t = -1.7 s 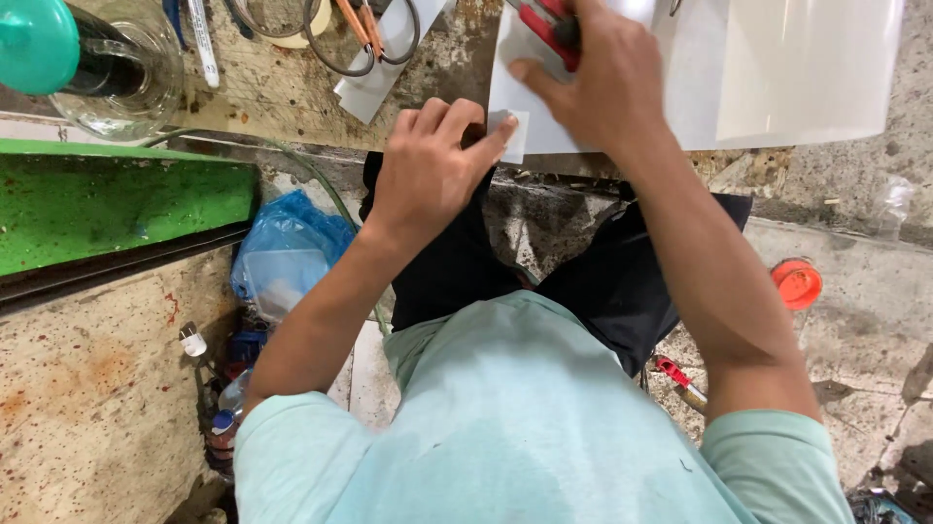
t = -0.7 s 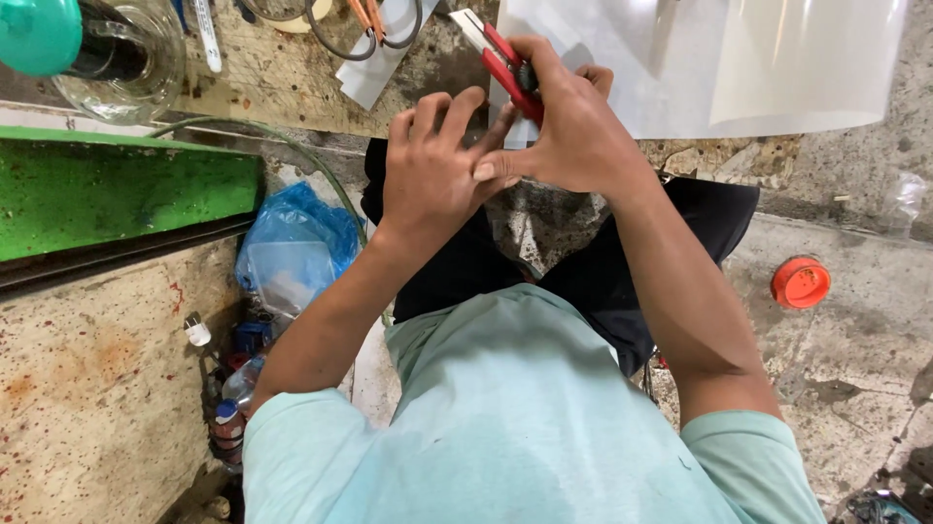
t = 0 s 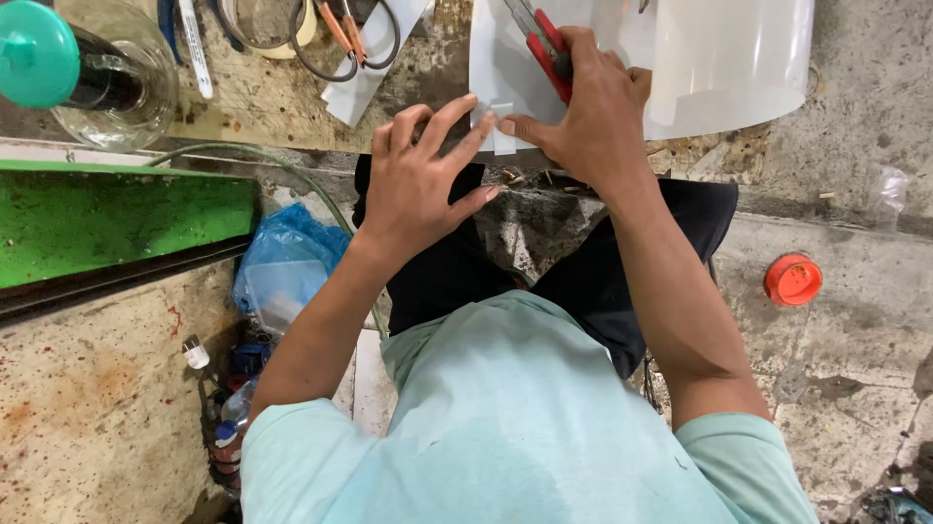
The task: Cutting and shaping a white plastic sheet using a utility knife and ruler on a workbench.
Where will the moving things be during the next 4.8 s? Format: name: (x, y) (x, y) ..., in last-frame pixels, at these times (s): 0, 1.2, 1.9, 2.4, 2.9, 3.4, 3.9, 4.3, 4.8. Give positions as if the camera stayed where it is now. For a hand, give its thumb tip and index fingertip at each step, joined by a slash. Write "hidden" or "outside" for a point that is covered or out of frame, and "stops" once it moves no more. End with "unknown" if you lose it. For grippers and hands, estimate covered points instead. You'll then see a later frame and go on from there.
red utility knife: (545, 47) (596, 69) (581, 80) (584, 83) (580, 81) (596, 56) (589, 91) (579, 88) (576, 88)
large curled white plastic sheet: (649, 65) (635, 76) (619, 83) (619, 84) (620, 87) (621, 81) (644, 77) (630, 84) (613, 93)
small white plastic strip: (503, 128) (560, 118) (544, 120) (546, 122) (544, 122) (541, 120) (543, 121) (542, 122) hidden
left hand: (498, 192)/(489, 119) (440, 117)/(431, 55) (531, 124)/(540, 101) (534, 132)/(542, 101) (534, 132)/(543, 106) (533, 141)/(540, 108) (532, 139)/(541, 102) (515, 139)/(534, 100) (507, 141)/(530, 104)
right hand: (500, 129)/(553, 38) (556, 123)/(609, 72) (557, 129)/(591, 77) (551, 144)/(589, 77) (550, 146)/(586, 81) (611, 105)/(629, 60) (621, 108)/(605, 82) (624, 103)/(599, 77) (621, 105)/(619, 78)

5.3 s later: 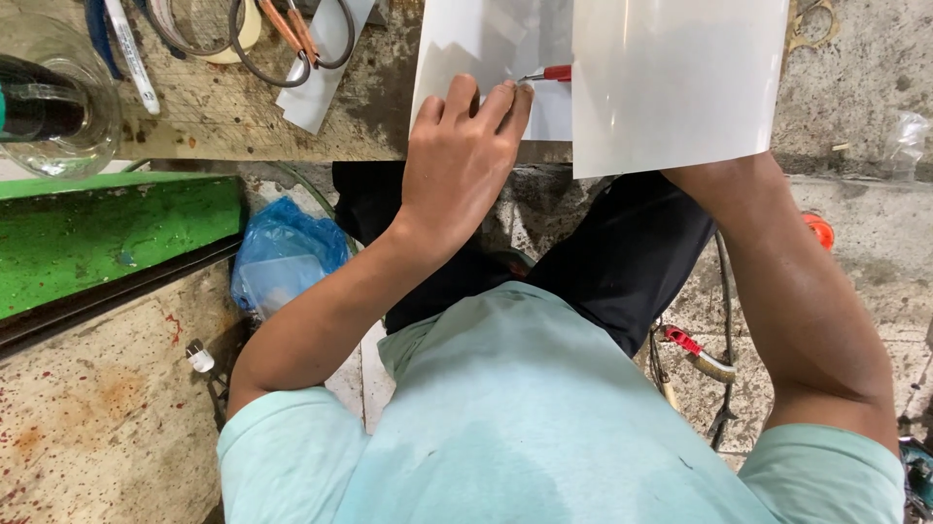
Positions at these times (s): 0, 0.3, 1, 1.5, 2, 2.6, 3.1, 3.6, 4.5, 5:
red utility knife: (555, 73) (551, 78) (566, 78) (592, 20) (564, 12) (551, 131) (546, 120) (602, 99) (621, 82) (606, 88)
large curled white plastic sheet: (598, 73) (595, 77) (607, 76) (601, 56) (589, 54) (588, 51) (584, 52) (590, 59) (567, 59) (645, 57)
small white plastic strip: hidden hidden hidden (530, 123) (535, 130) (533, 145) (543, 136) (561, 125) (592, 107) (581, 118)
left hand: (488, 130)/(518, 83) (490, 126)/(516, 89) (487, 132)/(515, 86) (505, 140)/(540, 107) (501, 149)/(543, 118) (511, 153)/(515, 144) (504, 150)/(512, 133) (406, 42)/outside (518, 89)/(517, 49) (567, 125)/(569, 102)
right hand: (606, 96)/(606, 62) (602, 96)/(600, 64) (620, 94)/(599, 59) (555, 82)/(604, 18) (525, 68)/(580, 12) (540, 121)/(542, 70) (546, 137)/(553, 79) (605, 124)/(616, 69) (595, 106)/(633, 64) (585, 124)/(626, 85)

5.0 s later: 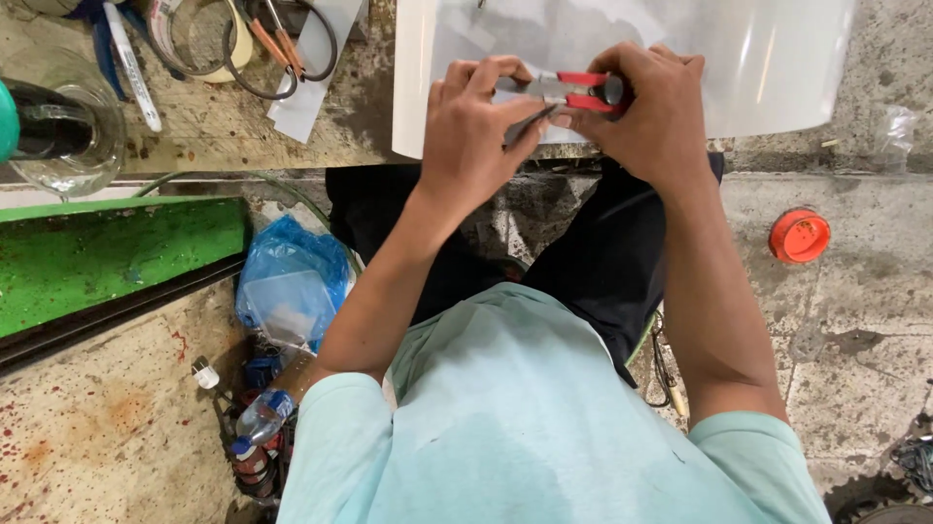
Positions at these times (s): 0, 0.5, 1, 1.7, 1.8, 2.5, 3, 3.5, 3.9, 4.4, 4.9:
red utility knife: (579, 90) (608, 94) (603, 88) (601, 84) (600, 84) (596, 92) (596, 90) (627, 54) (626, 71) (600, 78) (602, 80)
large curled white plastic sheet: (612, 58) (582, 64) (604, 66) (579, 68) (577, 68) (594, 63) (591, 66) (616, 74) (613, 70) (598, 59) (595, 62)
small white plastic strip: (557, 119) (568, 119) (563, 117) (561, 112) (559, 112) (556, 115) (556, 114) (566, 107) (574, 110) (565, 111) (567, 115)
left hand: (544, 127)/(544, 105) (561, 129)/(556, 100) (558, 126)/(558, 99) (556, 119)/(556, 91) (557, 118)/(556, 92) (552, 123)/(549, 97) (553, 125)/(549, 97) (561, 121)/(569, 87) (565, 131)/(575, 88) (533, 140)/(565, 92) (526, 145)/(565, 92)
right hand: (562, 126)/(597, 86) (584, 125)/(614, 84) (579, 128)/(610, 85) (583, 124)/(611, 79) (582, 125)/(610, 80) (573, 130)/(603, 85) (573, 127)/(603, 83) (622, 106)/(638, 51) (642, 98)/(641, 56) (628, 98)/(614, 63) (630, 99)/(614, 65)

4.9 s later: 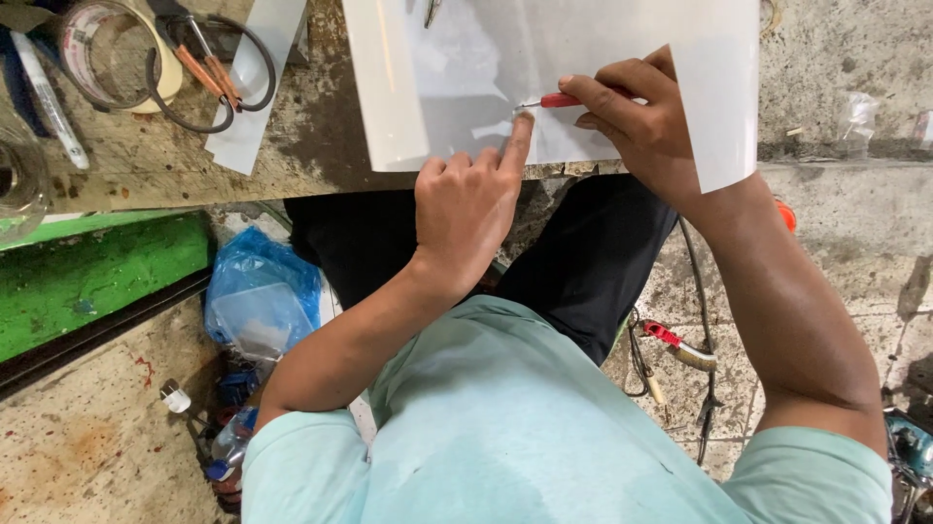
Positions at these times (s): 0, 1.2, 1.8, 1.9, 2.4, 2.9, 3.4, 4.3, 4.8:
red utility knife: (561, 100) (596, 57) (579, 32) (586, 33) (582, 59) (519, 95) (530, 83) (530, 94) (528, 97)
large curled white plastic sheet: (554, 80) (550, 85) (572, 79) (565, 80) (535, 85) (470, 102) (493, 100) (509, 105) (502, 111)
small white plastic strip: (526, 137) (530, 165) (517, 177) (520, 172) (540, 125) (497, 141) (502, 127) (500, 137) (499, 139)
left hand: (485, 168)/(523, 113) (513, 185)/(530, 143) (508, 205)/(520, 168) (507, 206)/(517, 163) (455, 139)/(443, 90) (187, 115)/(105, 65) (319, 152)/(370, 107) (489, 146)/(493, 119) (492, 152)/(492, 127)
right hand: (592, 120)/(572, 86) (563, 103)/(604, 49) (526, 107)/(588, 13) (538, 104)/(593, 12) (541, 142)/(594, 37) (503, 151)/(531, 79) (514, 141)/(549, 80) (522, 159)/(544, 92) (517, 164)/(544, 98)

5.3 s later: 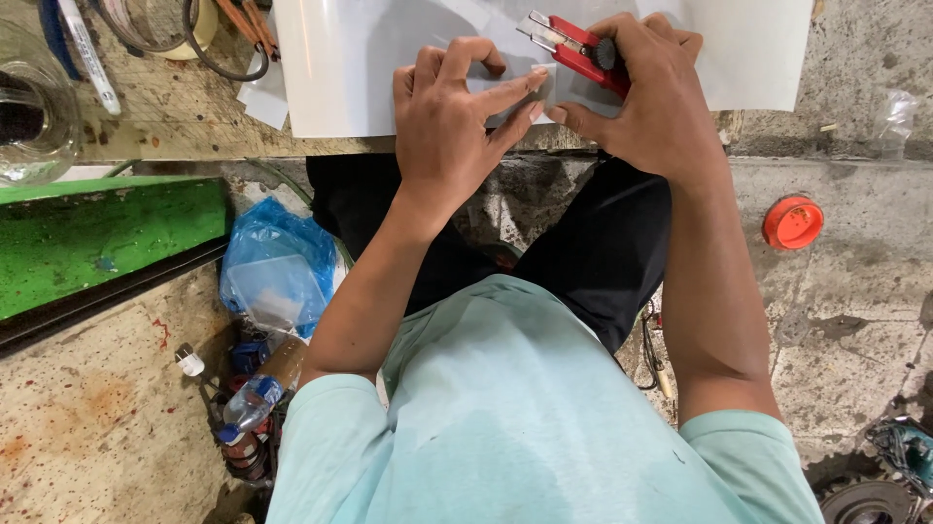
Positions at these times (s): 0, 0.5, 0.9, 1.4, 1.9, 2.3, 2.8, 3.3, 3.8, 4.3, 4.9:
red utility knife: (577, 51) (575, 52) (576, 51) (601, 20) (603, 47) (593, 53) (587, 54) (593, 50) (607, 36) outside (604, 116)
large curled white plastic sheet: (544, 61) (547, 61) (549, 60) (552, 54) (553, 52) (549, 51) (552, 49) (548, 46) (554, 40) (561, 37) (561, 40)
small white plastic strip: (542, 92) (541, 93) (542, 93) (548, 91) (545, 93) (546, 92) (547, 91) (544, 91) (545, 93) (548, 131) (551, 129)
left hand: (535, 106)/(539, 77) (536, 108)/(539, 74) (536, 110)/(539, 75) (542, 109)/(546, 71) (537, 115)/(544, 74) (519, 119)/(543, 70) (522, 113)/(542, 67) (517, 119)/(540, 66) (516, 120)/(543, 69) (537, 149)/(551, 121) (537, 148)/(548, 116)
right hand: (563, 122)/(592, 51) (556, 124)/(592, 51) (561, 124)/(592, 54) (619, 75)/(630, 26) (628, 63)/(615, 26) (623, 64)/(607, 40) (606, 58)/(601, 34) (627, 60)/(616, 33) (626, 54)/(615, 24) (543, 71)/outside (583, 144)/(562, 74)

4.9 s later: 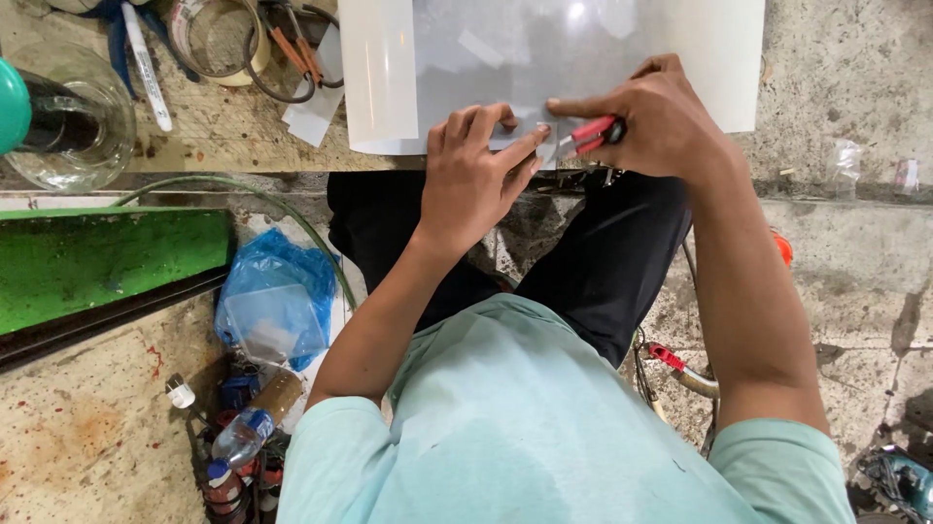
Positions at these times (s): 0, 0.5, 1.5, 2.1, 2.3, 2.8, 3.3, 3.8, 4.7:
red utility knife: (590, 135) (571, 140) (602, 93) (637, 71) (616, 79) (592, 82) stops
large curled white plastic sheet: (551, 73) (546, 76) (538, 78) (522, 78) (515, 78) (513, 72) (509, 72) stops
small white plastic strip: (547, 146) (537, 139) (576, 119) (601, 116) (585, 121) (573, 126) stops
left hand: (535, 162)/(544, 134) (529, 165)/(535, 125) (470, 154)/(457, 122) (497, 132)/(474, 81) (484, 124)/(474, 70) (558, 132)/(565, 116) stops
right hand: (573, 161)/(553, 101) (563, 160)/(542, 99) (576, 122)/(606, 55) (598, 136)/(642, 44) (582, 138)/(623, 45) (564, 138)/(603, 49) (571, 143)/(604, 54) stops

